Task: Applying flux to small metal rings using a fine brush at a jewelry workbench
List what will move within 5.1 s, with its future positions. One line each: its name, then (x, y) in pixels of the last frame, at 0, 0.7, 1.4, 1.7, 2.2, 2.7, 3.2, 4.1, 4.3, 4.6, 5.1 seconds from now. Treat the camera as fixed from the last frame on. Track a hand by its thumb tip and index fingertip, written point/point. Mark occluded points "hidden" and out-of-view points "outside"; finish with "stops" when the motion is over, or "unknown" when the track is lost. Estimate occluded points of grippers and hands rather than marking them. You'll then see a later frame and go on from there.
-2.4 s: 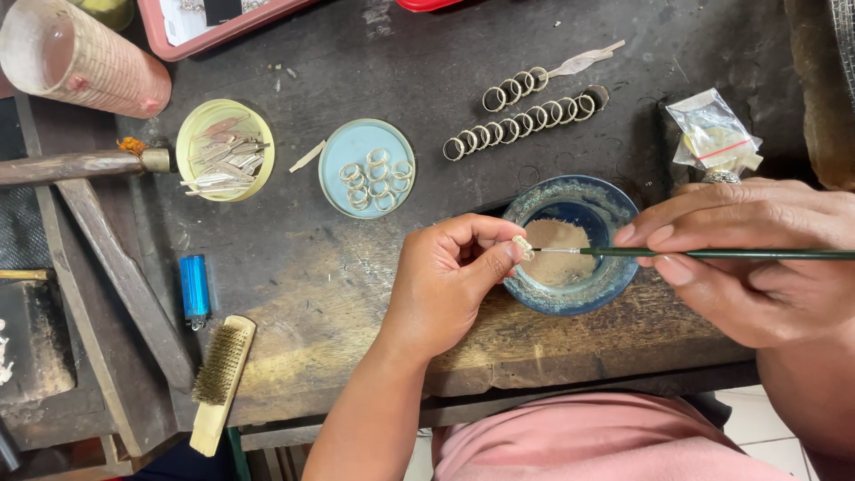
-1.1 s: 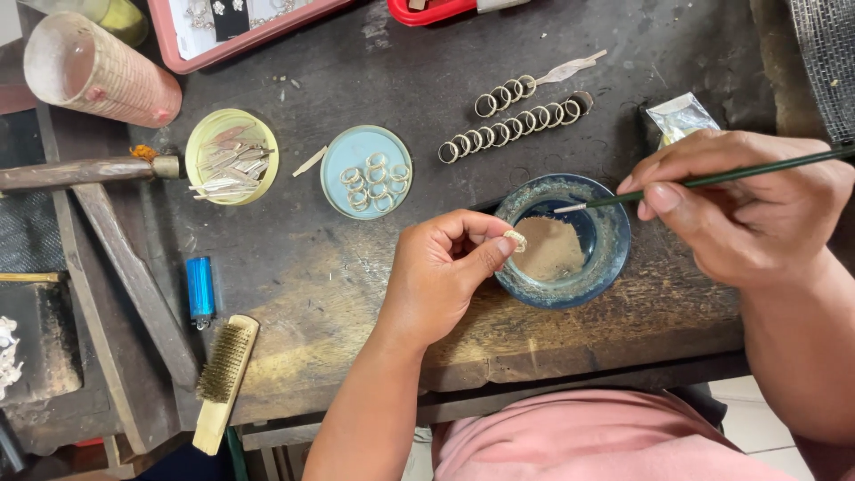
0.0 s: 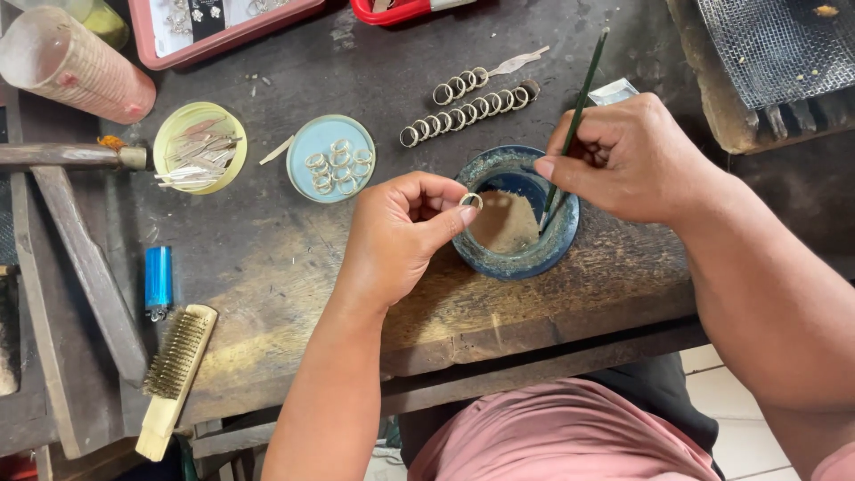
small silver ring: (472, 203) (471, 202) (466, 190) (465, 183) (469, 182) (468, 182) (470, 183) (469, 191) stops
fine green-handled brush: (574, 127) (615, 121) (633, 74) (610, 65) (604, 71) (607, 69) (604, 74) (605, 157) (602, 162) stops
left hand: (476, 210)/(469, 202) (476, 211)/(463, 207) (467, 199)/(462, 198) (465, 192)/(462, 184) (468, 193)/(467, 183) (467, 194)/(465, 183) (469, 195)/(468, 186) (471, 201)/(465, 192) stops
right hand: (537, 165)/(554, 173) (565, 157)/(576, 162) (582, 104)/(582, 110) (551, 104)/(552, 108) (550, 121)/(551, 123) (549, 119)/(551, 122) (548, 124)/(551, 128) (534, 160)/(534, 158) (532, 164)/(533, 160) (528, 169)/(530, 164) (524, 171)/(526, 162)

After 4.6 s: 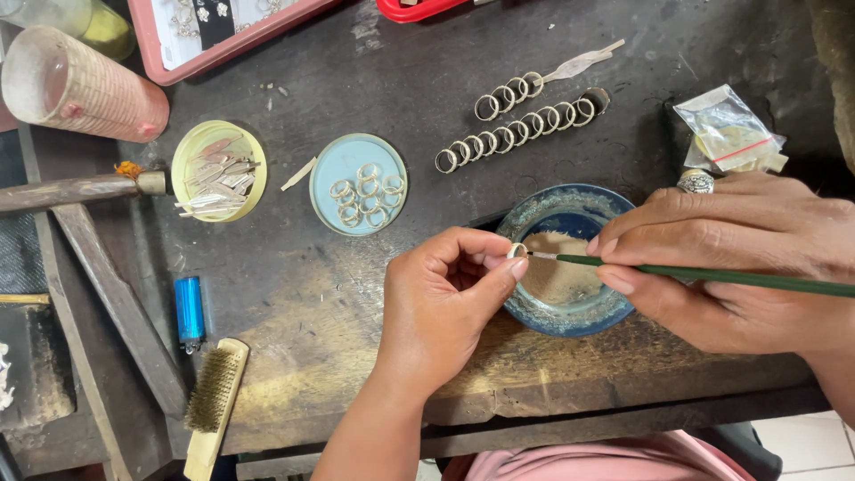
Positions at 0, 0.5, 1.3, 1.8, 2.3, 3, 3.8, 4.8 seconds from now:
small silver ring: (518, 251) (517, 252) (517, 253) (517, 259) (505, 269) (489, 242) stops
fine green-handled brush: (711, 275) (708, 279) (707, 281) (741, 144) (700, 131) (760, 248) (735, 250) (731, 255)
left hand: (522, 264)/(514, 253) (520, 265)/(513, 254) (521, 265)/(513, 254) (517, 266)/(510, 255) (507, 267)/(510, 260) (497, 248)/(508, 252) (505, 250)/(513, 258) (504, 248)/(510, 255)
right hand: (605, 263)/(606, 253) (599, 265)/(601, 252) (601, 261)/(603, 250) (636, 184)/(642, 194) (623, 180)/(639, 194) (647, 244)/(650, 224) (622, 243)/(618, 225) (621, 238)/(614, 227)

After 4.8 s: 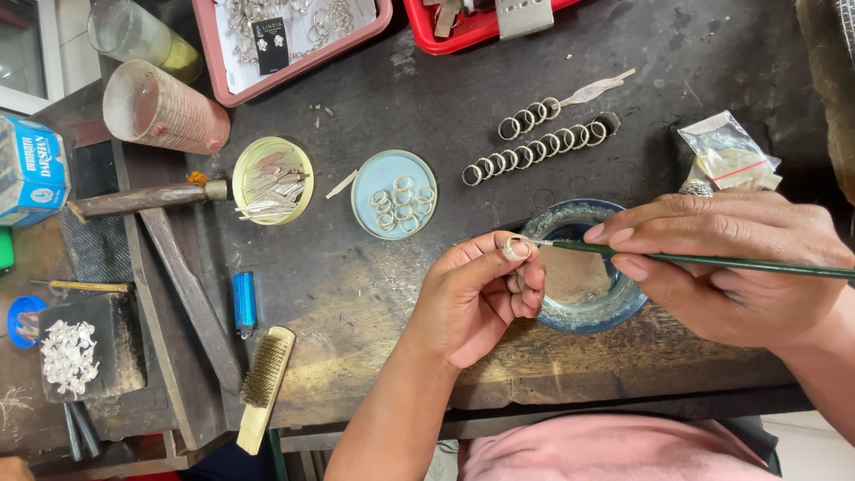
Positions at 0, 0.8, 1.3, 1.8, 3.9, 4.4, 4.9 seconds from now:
fine green-handled brush: (705, 261) (700, 260) (707, 219) (725, 198) hidden (793, 223) (756, 189)
left hand: (525, 251)/(531, 258) (523, 250)/(530, 258) (506, 250)/(508, 251) (502, 253)/(498, 250) (511, 262)/(506, 253) (513, 257)/(514, 252) (512, 246)/(514, 240)
right hand: (620, 246)/(615, 237) (615, 247)/(611, 236) (648, 216)/(641, 216) (655, 205)/(648, 198) (825, 279)/(829, 276) (757, 229)/(739, 240) unknown

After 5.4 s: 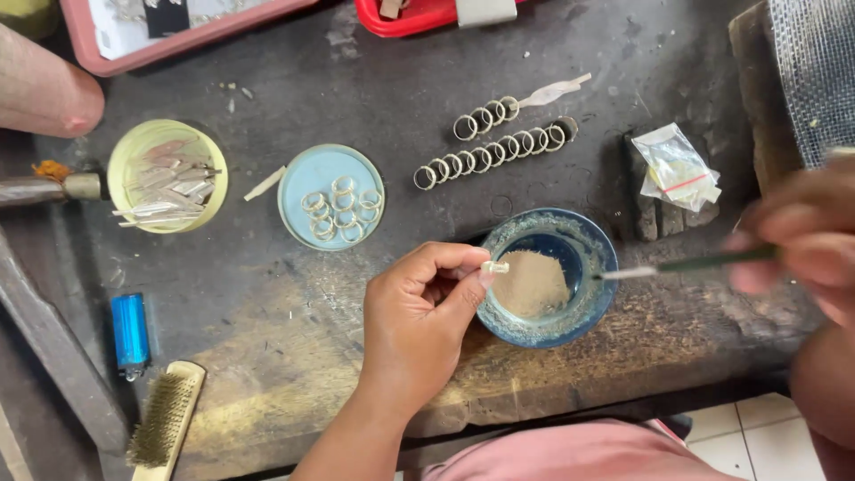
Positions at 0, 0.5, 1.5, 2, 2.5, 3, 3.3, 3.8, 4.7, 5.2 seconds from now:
small silver ring: (496, 267) (503, 270) (507, 279) stops
fine green-handled brush: (712, 185) (681, 160) (696, 276) (691, 284) (692, 287) (692, 293) (699, 233) (679, 168) (680, 301) (682, 304)
left hand: (489, 276)/(487, 263) (497, 274)/(497, 265) (501, 281)/(504, 272) stops

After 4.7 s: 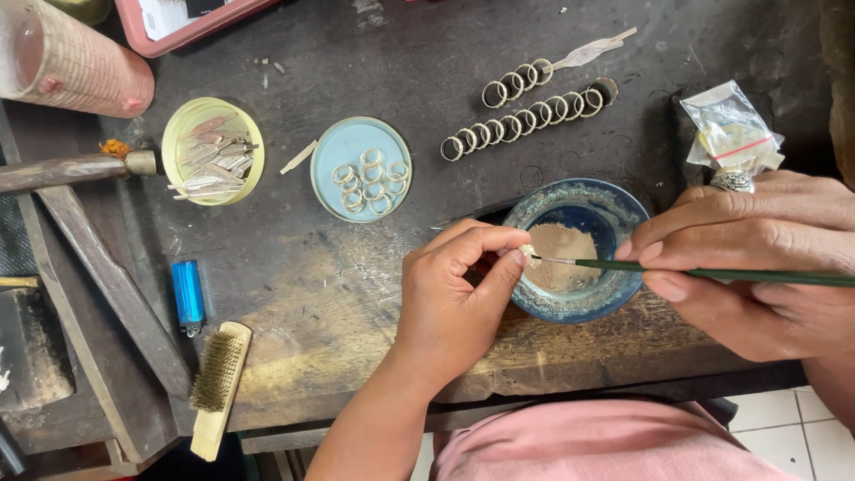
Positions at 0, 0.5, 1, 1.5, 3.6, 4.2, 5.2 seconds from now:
fine green-handled brush: (713, 274) (716, 277) (715, 276) (734, 275) outside (826, 126) (755, 135)
left hand: (520, 252)/(527, 243) (522, 252)/(528, 243) (524, 253)/(531, 240) (523, 254)/(531, 240) (530, 267)/(536, 257) (522, 263)/(534, 252) (524, 257)/(530, 246)
right hand: (650, 272)/(645, 246) (650, 272)/(644, 250) (654, 275)/(647, 246) (667, 275)/(661, 251) outside (692, 189)/(693, 180) (664, 170)/(659, 179)

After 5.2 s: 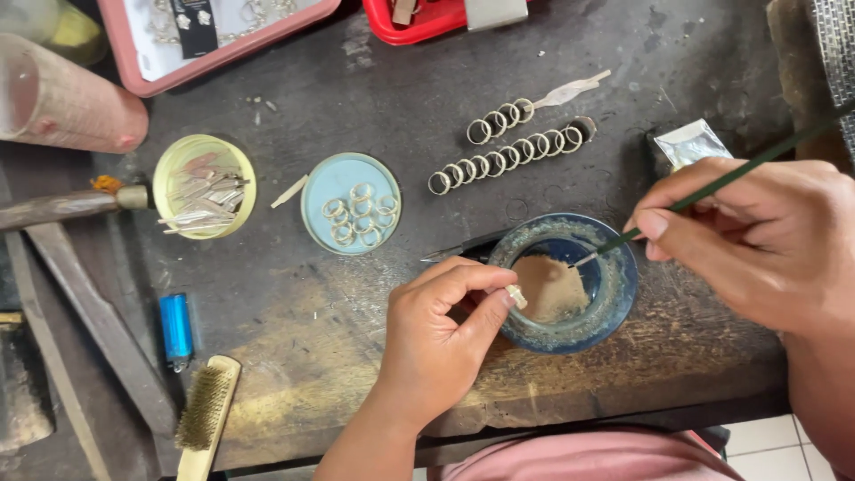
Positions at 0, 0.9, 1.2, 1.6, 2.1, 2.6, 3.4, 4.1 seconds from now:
small silver ring: (516, 295) (519, 297) (517, 296) (517, 297) (517, 296) (517, 296) (520, 297) (510, 312)
fine green-handled brush: (721, 182) (694, 328) (691, 328) (690, 332) (688, 332) (688, 333) (717, 311) (833, 267)
left hand: (511, 294)/(515, 283) (510, 299)/(508, 307) (510, 299)/(508, 307) (511, 299)/(508, 309) (511, 298)/(507, 309) (512, 297)/(508, 310) (515, 296)/(516, 296) (506, 308)/(513, 300)
right hand: (639, 212)/(636, 220) (624, 314)/(619, 295) (622, 314)/(616, 296) (623, 319)/(621, 299) (623, 322)/(625, 302) (625, 322)/(623, 302) (659, 309)/(649, 292) (709, 335)/(702, 325)

